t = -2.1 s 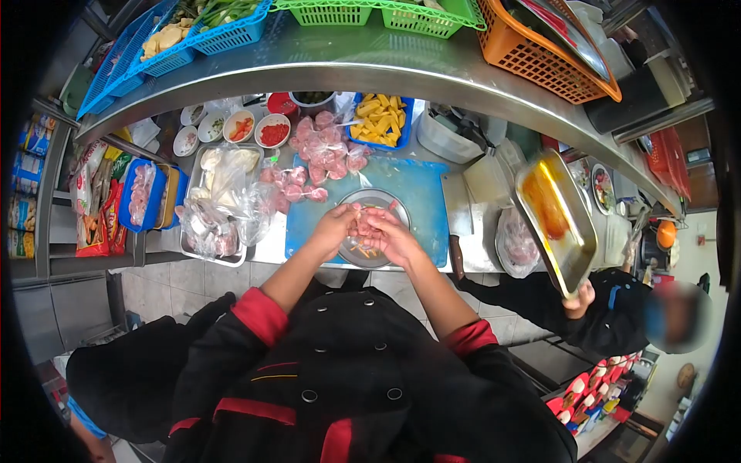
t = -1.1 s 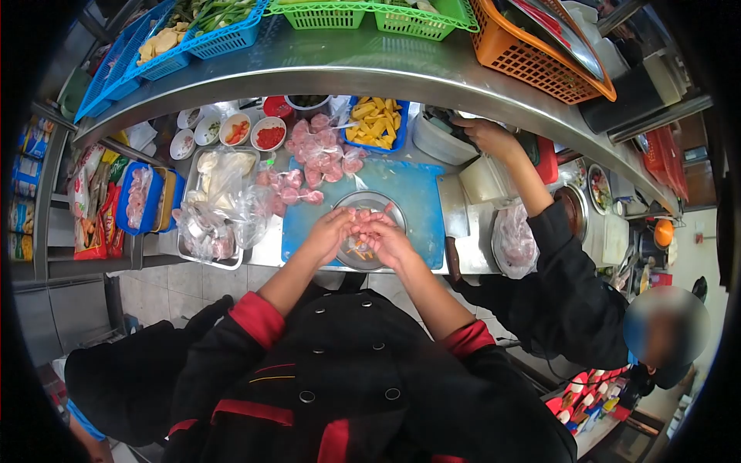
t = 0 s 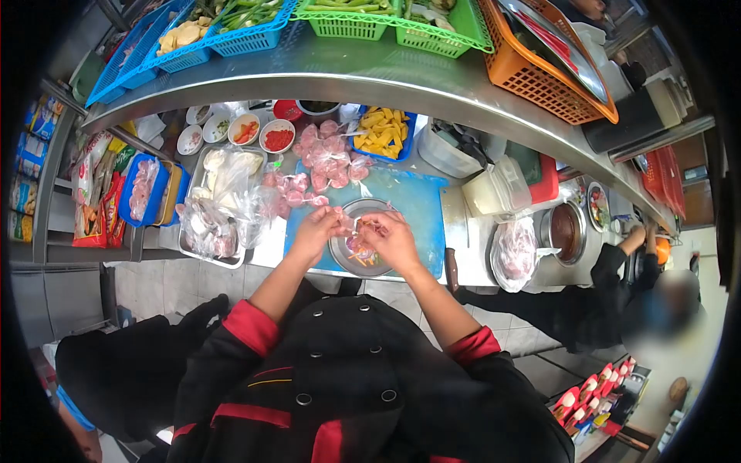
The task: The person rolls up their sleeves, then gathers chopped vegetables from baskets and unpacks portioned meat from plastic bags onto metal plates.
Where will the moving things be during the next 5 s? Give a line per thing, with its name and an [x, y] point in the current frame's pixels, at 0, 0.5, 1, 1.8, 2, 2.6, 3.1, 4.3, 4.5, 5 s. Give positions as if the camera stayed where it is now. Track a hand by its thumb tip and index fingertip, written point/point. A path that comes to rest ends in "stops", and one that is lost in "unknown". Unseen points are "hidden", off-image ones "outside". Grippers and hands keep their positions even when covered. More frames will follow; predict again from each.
small plastic bag of pink meat: [350, 223] [354, 232] [291, 216] [106, 201] hidden hidden hidden hidden hidden hidden
blue tub of bagged meat: [142, 189] [142, 189] [142, 189] [142, 189] [140, 190] [116, 184] [110, 183] [148, 188] stops
small bag of seafood with green tag: hidden hidden hidden hidden hidden hidden [183, 185] [370, 216] [395, 239] [367, 217]
left hand: [337, 209]/[342, 212] [347, 212]/[350, 217] [280, 202]/[286, 204] [93, 199]/[96, 200] [126, 215]/[128, 224] [102, 217]/[108, 216] [96, 216]/[103, 214] [216, 234]/[212, 221] [216, 211]/[216, 204] [227, 211]/[223, 206]
right hand: [367, 229]/[365, 214] [364, 229]/[363, 221] [391, 213]/[387, 203] [378, 224]/[372, 213] [304, 191]/[297, 174] [160, 183]/[157, 181] [152, 189]/[154, 181] [338, 211]/[334, 204] [375, 237]/[369, 225] [327, 204]/[323, 199]

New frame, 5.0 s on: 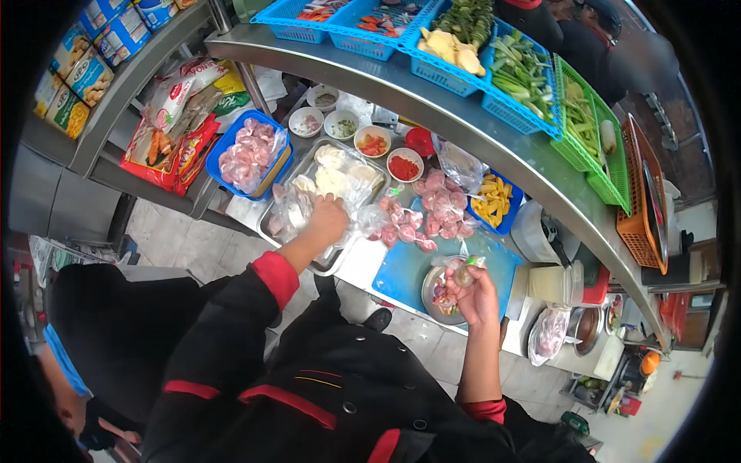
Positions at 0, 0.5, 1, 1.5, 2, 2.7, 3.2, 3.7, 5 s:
small bag of seafood with green tag: [464, 274] [426, 226] [323, 194] [356, 197] [392, 200] [392, 200] [392, 200] [392, 200] hidden
small clear bag of pale meat: [323, 204] [257, 166] [217, 194] [230, 204] [332, 194] [519, 315] [493, 304] [479, 305] [478, 288]
left hand: [339, 219]/[334, 211] [252, 142]/[264, 148] [219, 169]/[221, 177] [229, 177]/[233, 188] [341, 196]/[335, 200] [514, 319]/[509, 309] [486, 301]/[483, 304] [480, 296]/[480, 299] [474, 294]/[474, 289]
right hand: [474, 266]/[468, 258] [416, 197]/[401, 193] [302, 167]/[316, 157] [304, 176]/[316, 157] [389, 250]/[397, 221] [536, 309]/[528, 301] [502, 315]/[506, 305] [487, 298]/[485, 293] [477, 287]/[477, 279]

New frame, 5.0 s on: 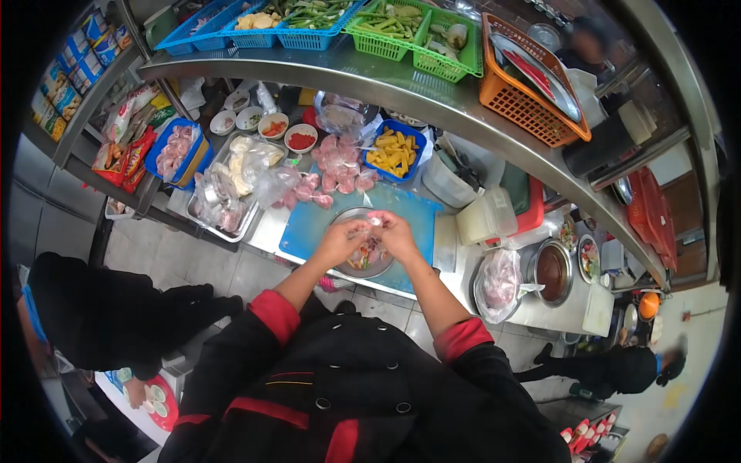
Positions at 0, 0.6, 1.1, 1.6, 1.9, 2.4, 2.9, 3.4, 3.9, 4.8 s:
blue tub of bagged meat: [175, 149] [175, 149] [175, 149] [176, 149] [170, 145] [170, 143] [135, 181] [137, 221] [143, 193] [157, 151]
yellow tub of bagged seafood: [195, 161] [195, 161] [195, 161] [185, 174] [180, 182] [177, 180] hidden hidden hidden hidden
small clear bag of pale meat: [372, 227] [342, 239] hidden hidden hidden hidden hidden hidden hidden hidden
handful of small white quail eggs: hidden hidden hidden hidden hidden hidden hidden [178, 159] [183, 161] [216, 129]
left hand: [365, 231]/[366, 227] [332, 245]/[332, 229] [156, 187]/[158, 187] [170, 179]/[174, 180] [171, 178]/[172, 177] [170, 177]/[165, 179] [138, 203]/[145, 197] [136, 245]/[145, 241] unknown
right hand: [371, 226]/[370, 219] [361, 235]/[367, 230] [278, 223]/[280, 207] [211, 205]/[216, 196] [187, 143]/[198, 139] [183, 144]/[194, 136] [155, 176]/[170, 161] [180, 161]/[173, 158] [183, 163]/[182, 163] [220, 111]/[216, 122]

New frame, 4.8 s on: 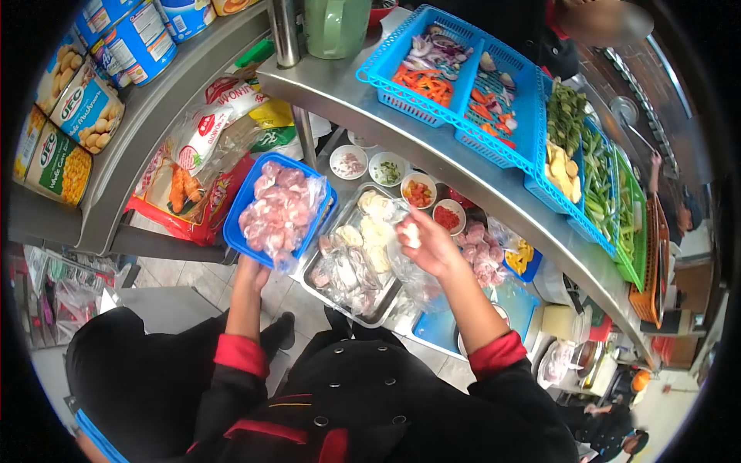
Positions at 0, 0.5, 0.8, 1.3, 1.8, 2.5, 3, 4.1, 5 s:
round metal plate with meat and vegetables: [483, 328] [483, 328] [483, 328] [483, 328] [505, 361] [609, 370] hidden hidden hidden
blue tub of bagged meat: [276, 210] [303, 204] [300, 209] stops
handful of small white quail eggs: [409, 234] [514, 330] [505, 333] hidden hidden hidden hidden hidden hidden
left hand: [261, 229]/[267, 218] [274, 233]/[274, 219] [237, 223]/[227, 208] [448, 331]/[446, 325] [494, 369]/[495, 357] [579, 387]/[580, 382] [583, 376]/[581, 371] [572, 391]/[571, 384] [533, 410]/[534, 400]
right hand: [415, 207]/[409, 223] [525, 315]/[520, 317] [517, 331]/[515, 327] [499, 384]/[498, 380] [520, 415]/[523, 402] [606, 388]/[606, 387] [628, 334]/[624, 332] [636, 327]/[635, 326] [655, 377]/[659, 378]

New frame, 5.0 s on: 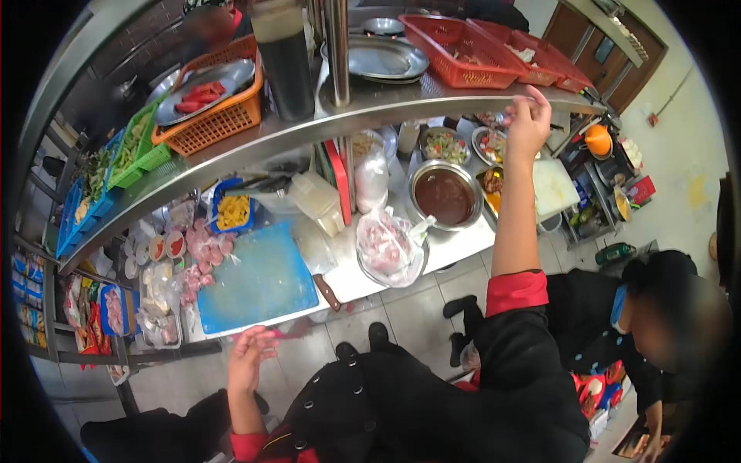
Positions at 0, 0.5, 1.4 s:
empty round metal plate: [377, 58] [370, 53] [449, 33]
left hand: [260, 337]/[262, 325] [267, 332]/[266, 318] [228, 304]/[238, 294]
right hand: [518, 96]/[532, 90] [396, 73]/[381, 62] [481, 11]/[488, 7]

